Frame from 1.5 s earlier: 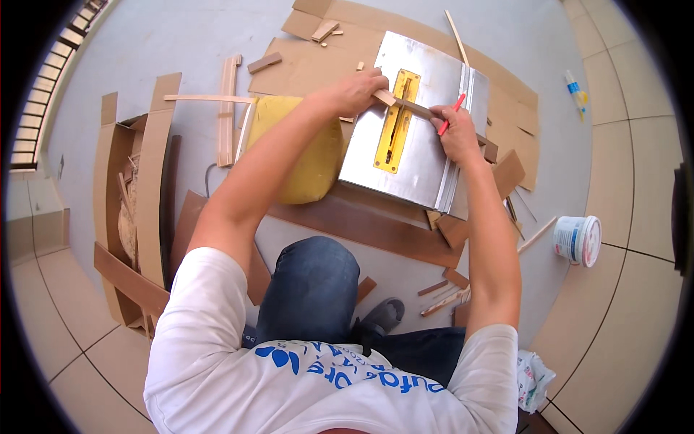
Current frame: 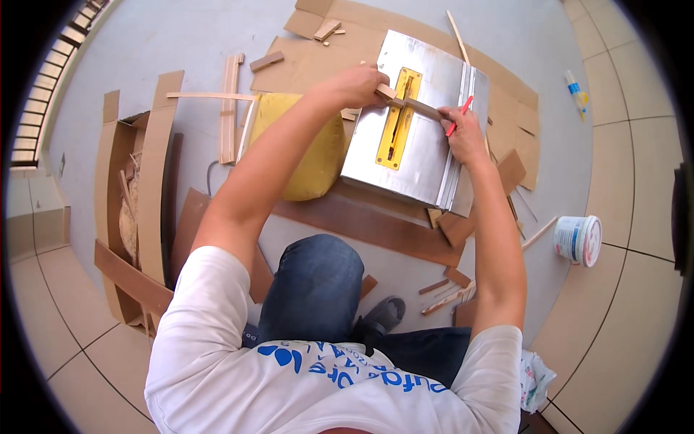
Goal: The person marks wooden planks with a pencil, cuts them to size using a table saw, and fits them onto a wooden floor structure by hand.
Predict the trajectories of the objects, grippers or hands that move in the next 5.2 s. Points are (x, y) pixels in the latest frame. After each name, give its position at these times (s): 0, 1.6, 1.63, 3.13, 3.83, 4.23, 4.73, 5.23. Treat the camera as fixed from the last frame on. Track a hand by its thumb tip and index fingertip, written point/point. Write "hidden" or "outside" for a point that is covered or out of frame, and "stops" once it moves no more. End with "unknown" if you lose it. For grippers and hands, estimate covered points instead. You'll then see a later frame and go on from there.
red pencil: (460, 116) (454, 122) (456, 124) (440, 88) (443, 112) (526, 109) (516, 105) (499, 99)
bunch of small wooden strips: (393, 98) (388, 91) (386, 90) (384, 65) (376, 83) (315, 91) (201, 214) (179, 275)
small brown wood offcut: (428, 112) (420, 114) (422, 115) (417, 93) (416, 115) hidden hidden hidden
left hand: (384, 100)/(384, 89) (377, 97)/(379, 87) (377, 97)/(378, 86) (380, 73)/(383, 60) (367, 90)/(374, 78) (330, 105)/(324, 89) (219, 223)/(210, 207) (207, 282)/(190, 250)
right hand: (445, 122)/(441, 113) (429, 138)/(435, 114) (431, 139)/(439, 115) (416, 105)/(423, 82) (415, 132)/(425, 106) (499, 100)/(522, 94) (460, 50)/(464, 57) (475, 110)/(476, 81)

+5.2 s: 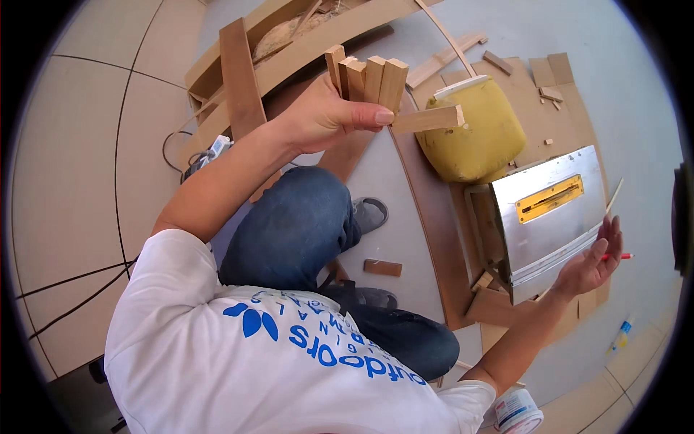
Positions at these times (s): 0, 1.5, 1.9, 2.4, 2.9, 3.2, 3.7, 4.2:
red pencil: (619, 257) (469, 296) (475, 308) (470, 306) (490, 255) (494, 249) (476, 244) (492, 238)
bunch of small wooden strips: (371, 85) (442, 304) (449, 316) (447, 313) (474, 264) (485, 265) (482, 272) hidden
long brown floor plank: (432, 217) (432, 217) (432, 217) (428, 196) (413, 180) (451, 191) (393, 172) (398, 168)
left hand: (390, 115)/(399, 85) (344, 165)/(352, 158) (418, 167)/(415, 172) (413, 155)/(410, 158) (400, 184)/(413, 168) (403, 199)/(426, 178) (289, 64)/(318, 65) (263, 61)/(310, 49)
right hand: (605, 245)/(619, 233) (431, 293)/(444, 287) (437, 305)/(451, 299) (434, 307)/(447, 300) (452, 263)/(475, 247) (464, 262)/(474, 251) (451, 261)/(459, 250) (461, 246)/(469, 237)

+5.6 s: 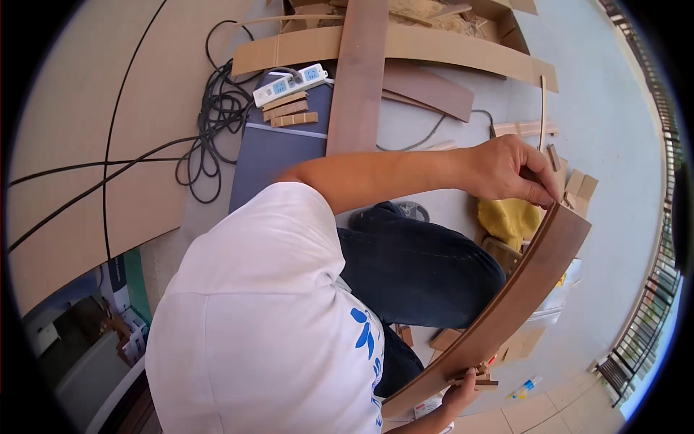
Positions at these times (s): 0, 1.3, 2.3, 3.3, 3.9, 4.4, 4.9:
red pencil: hidden (486, 358) (487, 359) (483, 359) outside hidden hidden
bunch of small wooden strips: (479, 376) (476, 376) (477, 375) (472, 368) outside outside hidden
long brown floor plank: (504, 315) (489, 317) (494, 318) (462, 317) hidden outside outside
long brown floor plank: (359, 76) (359, 76) (359, 76) (333, 48) hidden outside outside
left hand: (545, 204)/(554, 200) (546, 192)/(547, 180) (559, 197)/(559, 205) (344, 20)/(337, 29) unknown
right hand: (472, 369)/(480, 359) (465, 368)/(474, 360) (466, 369)/(476, 359) (467, 370)/(464, 367) outside outside (122, 417)/(122, 411)

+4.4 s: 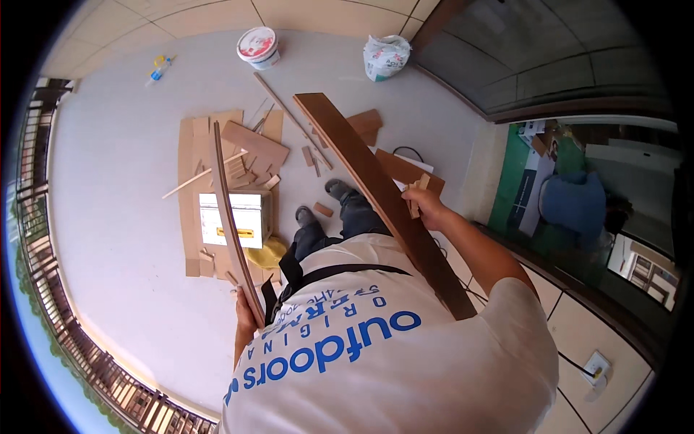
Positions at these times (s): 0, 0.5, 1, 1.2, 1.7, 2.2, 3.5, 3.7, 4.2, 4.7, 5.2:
long brown floor plank: (390, 206) (409, 271) (426, 241) (439, 237) (483, 208) (525, 205) (571, 288) (559, 293) (567, 302) (596, 288) (609, 255)
long brown floor plank: (231, 241) (355, 186) (448, 150) (475, 143) (533, 107) (570, 137) (608, 234) (604, 246) (608, 265) (613, 254) (619, 234)
left hand: (236, 289)/(252, 294) (261, 205)/(269, 221) (342, 142)/(336, 164) (377, 112)/(366, 132) (478, 51)/(461, 58) (539, 95)/(523, 94) (601, 222)/(592, 217) (599, 232)/(592, 228) (602, 253)/(595, 251) (606, 250)/(599, 253) (612, 236)/(606, 240)
right hand: (402, 197)/(400, 198) (405, 298)/(400, 301) (413, 288)/(406, 285) (426, 273)/(420, 268) (467, 218)/(461, 209) (517, 211)/(512, 202) (571, 289)/(571, 282) (558, 295)/(560, 289) (566, 306)/(566, 302) (595, 296)/(592, 295) (609, 266)/(606, 267)

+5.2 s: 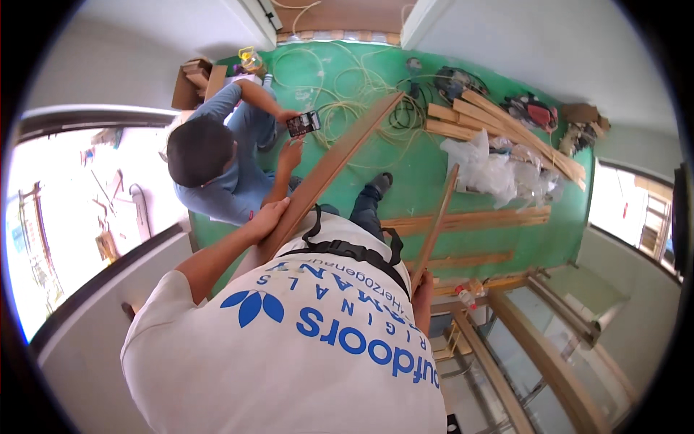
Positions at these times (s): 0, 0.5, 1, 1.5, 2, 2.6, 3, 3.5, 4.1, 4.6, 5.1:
long brown floor plank: (430, 239) (444, 109) outside outside outside outside outside hidden hidden hidden hidden
long brown floor plank: (317, 184) (320, 117) (313, 35) outside outside outside outside outside outside outside outside
left hand: (287, 201)/(293, 212) (306, 136)/(319, 149) (298, 32)/(307, 55) outside/(295, 13) outside outside outside outside outside outside outside
right hand: (425, 271)/(411, 273) (467, 147)/(460, 152) (452, 19)/(440, 26) outside outside outside outside unknown

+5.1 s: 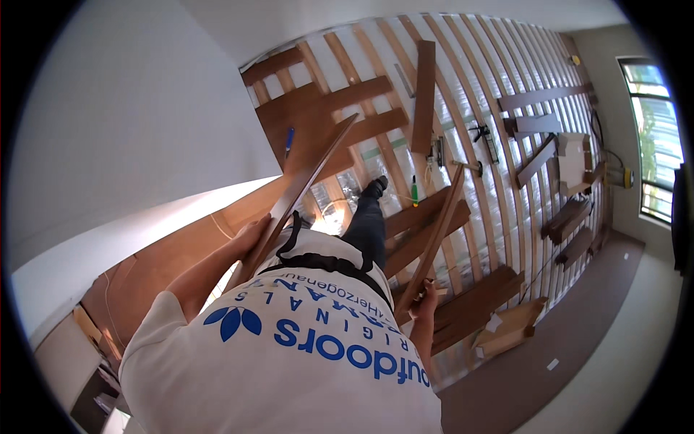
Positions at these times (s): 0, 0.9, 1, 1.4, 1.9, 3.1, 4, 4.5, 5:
bunch of small wooden strips: (432, 289) (456, 105) (438, 96) (418, 90) (419, 95) (383, 108) hidden hidden hidden
long brown floor plank: (428, 255) (443, 112) (428, 105) (406, 101) (402, 102) (400, 90) hidden hidden hidden
long brown floor plank: (288, 201) (290, 132) (284, 131) (253, 127) (269, 161) (276, 126) (333, 49) (313, 65) (305, 77)
left hand: (267, 213)/(274, 231) (281, 149)/(289, 156) (275, 142)/(279, 152) (261, 157)/(265, 159) (274, 169)/(275, 166) (277, 133)/(281, 131) (331, 35)/(330, 36) (294, 65)/(292, 68) (285, 74)/(284, 78)
right hand: (428, 279)/(424, 277) (446, 103)/(449, 106) (433, 96)/(438, 100) (412, 89)/(413, 93) (408, 94)/(412, 97) (387, 105)/(388, 95) (377, 43)/(366, 39) (346, 51)/(343, 51) (337, 65)/(338, 69)

